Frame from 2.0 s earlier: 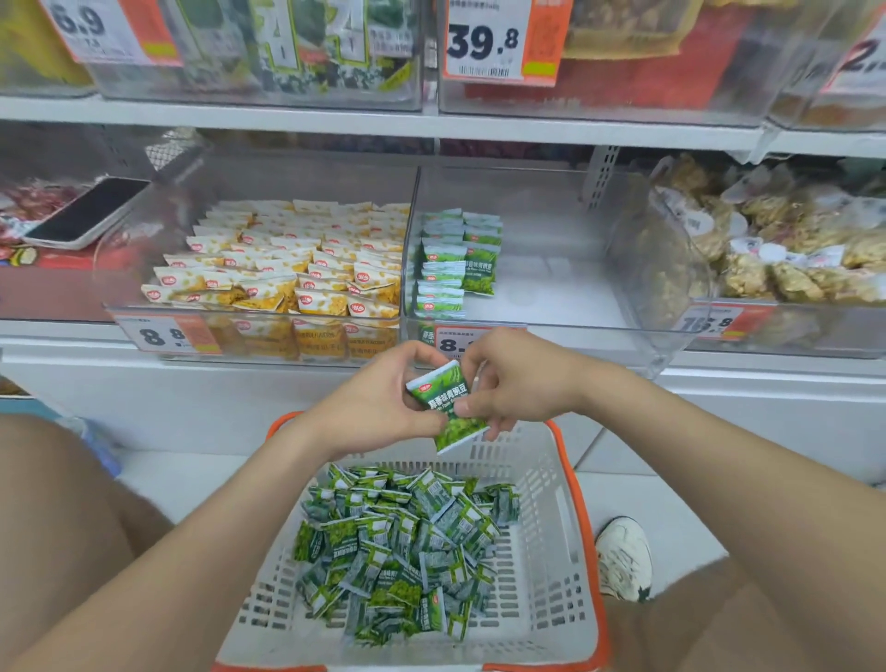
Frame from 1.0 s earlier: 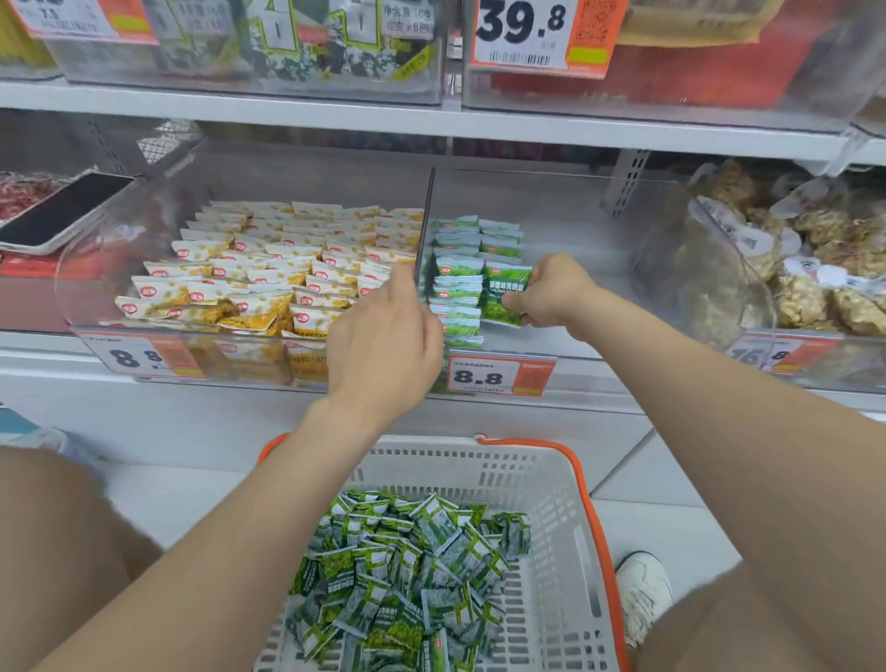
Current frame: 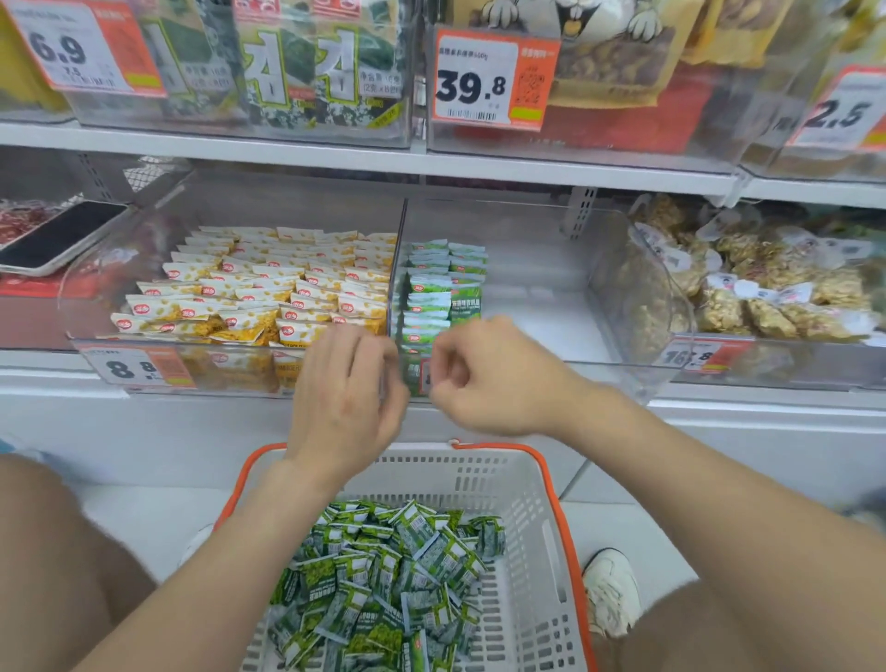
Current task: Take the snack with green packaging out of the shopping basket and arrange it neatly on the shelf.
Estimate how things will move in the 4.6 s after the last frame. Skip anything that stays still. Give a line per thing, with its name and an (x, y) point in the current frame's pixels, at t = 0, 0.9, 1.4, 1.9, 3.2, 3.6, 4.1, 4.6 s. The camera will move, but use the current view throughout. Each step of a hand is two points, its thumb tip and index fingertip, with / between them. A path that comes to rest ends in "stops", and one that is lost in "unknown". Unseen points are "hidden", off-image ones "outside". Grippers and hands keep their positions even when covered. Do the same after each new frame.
green snack packet: hidden hidden (366, 518) (436, 354) (466, 313) (462, 308) stops
left hand: (389, 364)/(388, 356) (313, 582)/(318, 567) (364, 514)/(358, 513) (411, 359)/(414, 339) (394, 318)/(395, 275) (390, 322)/(396, 275) (399, 318)/(390, 303) (348, 548)/(344, 558)
right hand: (445, 383)/(445, 388) (419, 513)/(418, 520) (419, 473)/(434, 472) (433, 382)/(445, 376) (459, 317)/(488, 305) (454, 313)/(488, 302) (494, 302)/(479, 307) (459, 529)/(461, 541)

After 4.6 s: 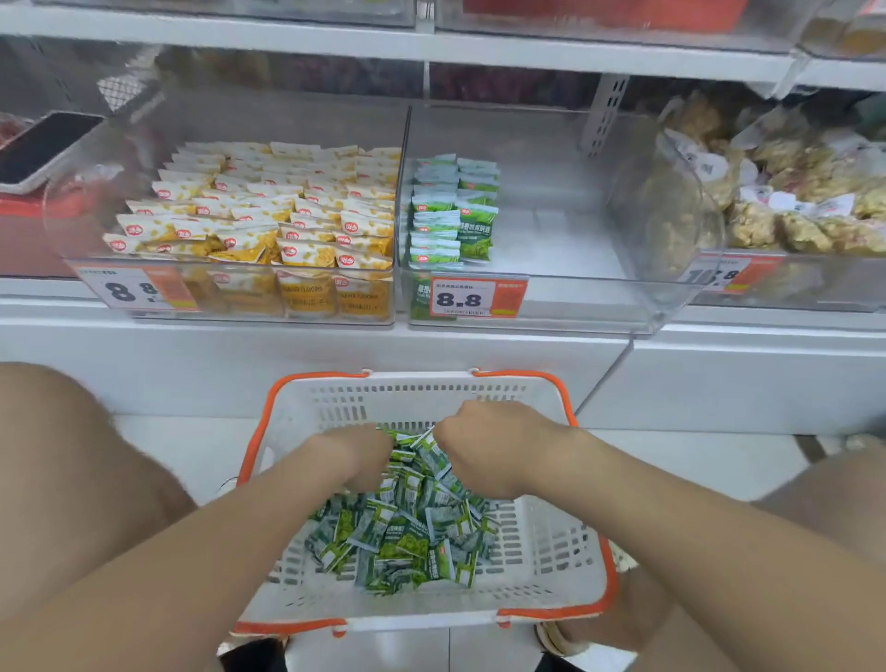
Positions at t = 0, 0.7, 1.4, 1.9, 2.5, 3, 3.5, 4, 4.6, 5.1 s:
green snack packet: hidden hidden (452, 376) (469, 263) (476, 244) (473, 246) (475, 236) stops
green snack packet: hidden hidden hidden hidden hidden hidden hidden hidden (425, 435) (449, 345)
left hand: (363, 466)/(360, 474) (369, 510)/(368, 509) (429, 366)/(446, 378) (442, 297)/(426, 284) (422, 284)/(430, 270) (410, 297)/(428, 266) (364, 410)/(375, 411) (380, 506)/(377, 477) (420, 412)/(425, 412) (436, 366)/(442, 348)
right hand: (472, 444)/(474, 454) (473, 464)/(467, 472) (442, 381)/(448, 349) (461, 273)/(475, 247) (490, 243)/(486, 217) (475, 240)/(499, 238) (418, 391)/(425, 400) (433, 424)/(432, 425) (460, 426)/(424, 400) (438, 339)/(445, 328)

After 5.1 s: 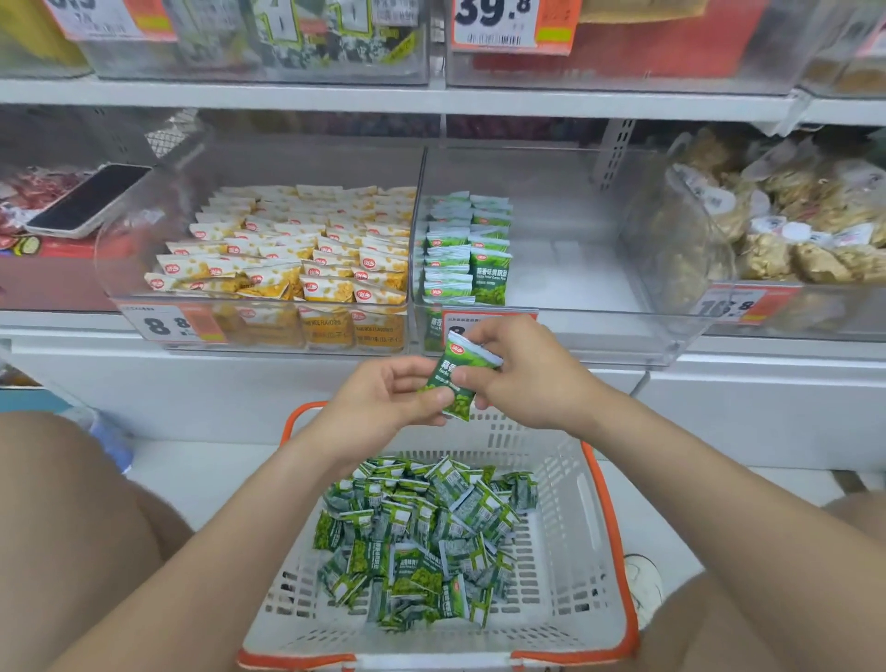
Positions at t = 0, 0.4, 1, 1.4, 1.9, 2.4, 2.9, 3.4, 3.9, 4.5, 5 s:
green snack packet: (462, 374) (515, 232) (490, 280) stops
green snack packet: hidden hidden hidden hidden hidden hidden (459, 469) (469, 356) (514, 246) (490, 285) (494, 282)
left hand: (449, 396)/(455, 378) (421, 324)/(425, 307) (408, 351)/(440, 299) (392, 351)/(428, 290) (399, 478)/(409, 487) (411, 534)/(423, 526) (449, 439)/(449, 453) (457, 350)/(456, 343) (433, 309)/(445, 282) (434, 319)/(451, 301) (406, 344)/(422, 313)
right hand: (451, 369)/(458, 358) (511, 240)/(515, 222) (486, 284)/(511, 255) (499, 238)/(507, 262) (466, 502)/(471, 498) (456, 464)/(455, 459) (499, 428)/(456, 413) (470, 344)/(478, 342) (516, 245)/(525, 229) (494, 297)/(515, 277) (532, 270)/(509, 277)

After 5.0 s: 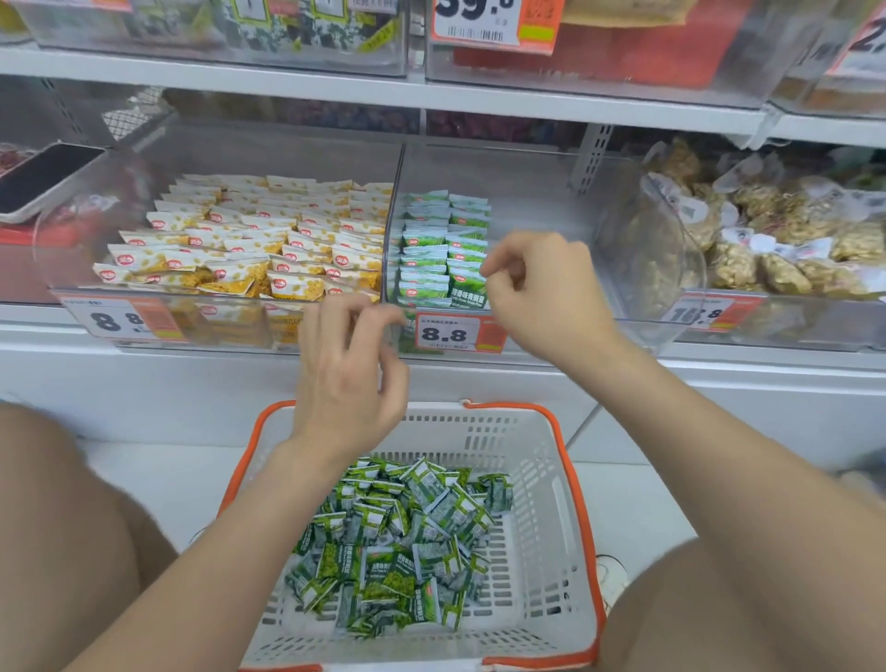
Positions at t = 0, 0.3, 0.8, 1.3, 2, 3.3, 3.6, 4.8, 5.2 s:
green snack packet: hidden hidden hidden (400, 539) (454, 380) (471, 295) stops
green snack packet: hidden hidden hidden hidden hidden hidden hidden (390, 503) (424, 436)
left hand: (379, 347)/(396, 315) (420, 471)/(418, 481) (404, 577)/(394, 546) (395, 537)/(388, 525) (429, 396)/(430, 372) (415, 353)/(426, 300) (411, 387)/(405, 383) (379, 495)/(374, 507) (404, 411)/(422, 410)
right hand: (509, 275)/(486, 281) (464, 472)/(462, 477) (467, 493)/(461, 501) (470, 463)/(463, 468) (442, 387)/(453, 372) (490, 283)/(501, 281) (460, 376)/(453, 371) (455, 462)/(446, 470) (435, 465)/(417, 417)

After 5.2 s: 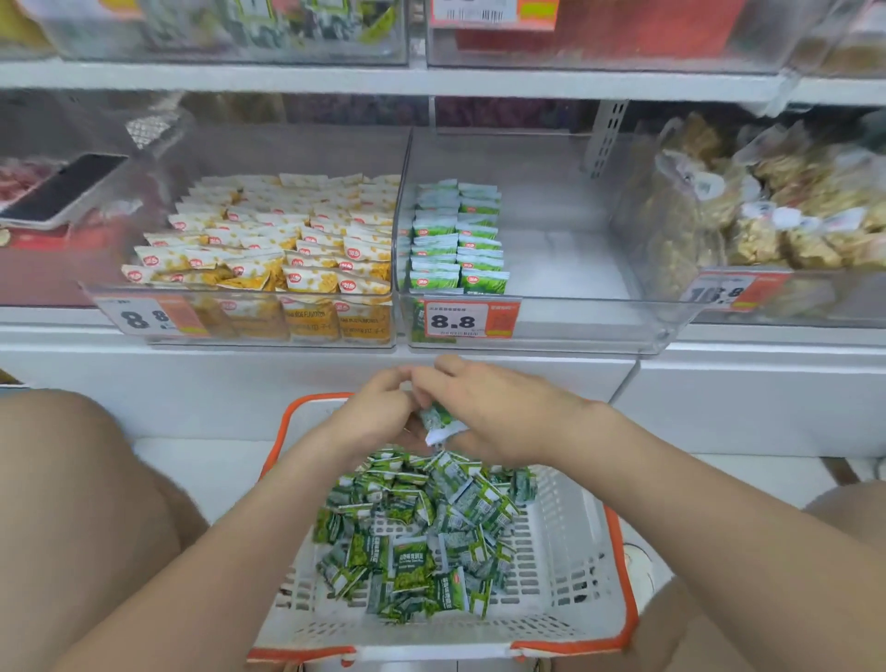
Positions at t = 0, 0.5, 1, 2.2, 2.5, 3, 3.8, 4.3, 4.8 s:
green snack packet: (438, 418) (480, 250) (494, 246) (480, 279) stops
green snack packet: hidden hidden hidden hidden hidden hidden (452, 441) (456, 353) (527, 232)
left hand: (418, 396)/(436, 395) (460, 269)/(478, 253) (429, 275)/(436, 259) (441, 297)/(432, 291) (424, 445)/(419, 450) (408, 493)/(457, 451) (456, 462)/(468, 445) (453, 383)/(463, 369) (443, 262)/(461, 238)
right hand: (449, 447)/(430, 400) (474, 229)/(481, 237) (501, 231)/(506, 219) (504, 252)/(500, 256) (483, 456)/(496, 462) (504, 477)/(504, 476) (496, 433)/(452, 413) (448, 352)/(453, 340) (531, 230)/(532, 222)

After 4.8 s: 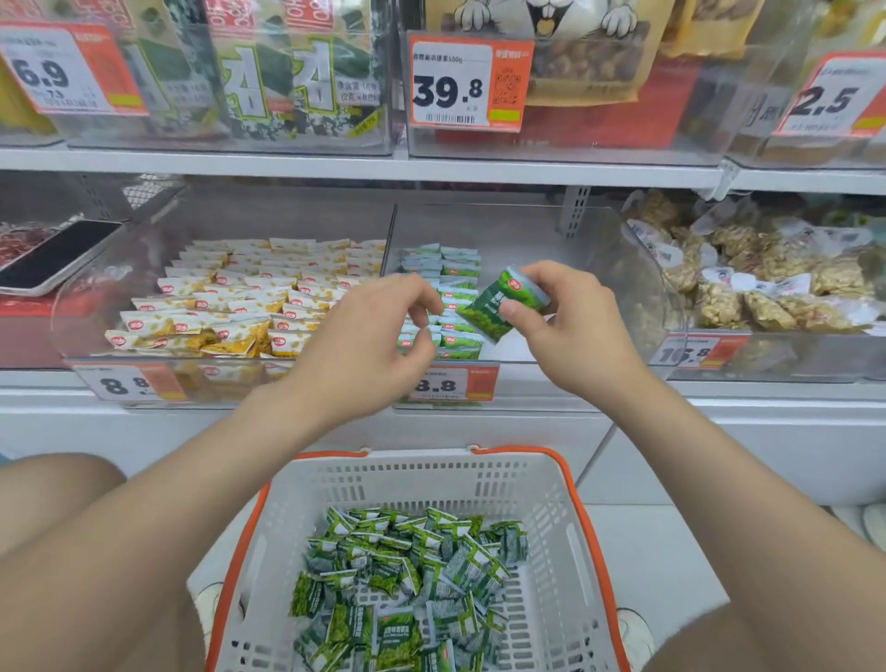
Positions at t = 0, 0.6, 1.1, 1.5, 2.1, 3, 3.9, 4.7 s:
green snack packet: (503, 305) (481, 353) (471, 355) (462, 353) (459, 353) (455, 353) (462, 350) (462, 350)
left hand: (424, 335)/(441, 313) (448, 355)/(450, 344) (438, 347)/(467, 319) (417, 352)/(409, 345) (423, 345)/(413, 316) (393, 339)/(402, 323) (413, 466)/(384, 469) (456, 571)/(473, 548)
right hand: (506, 303)/(507, 296) (486, 357)/(486, 352) (471, 363)/(484, 351) (460, 362)/(466, 346) (462, 357)/(485, 330) (462, 361)/(474, 311) (465, 458)/(484, 469) (485, 482)/(481, 480)

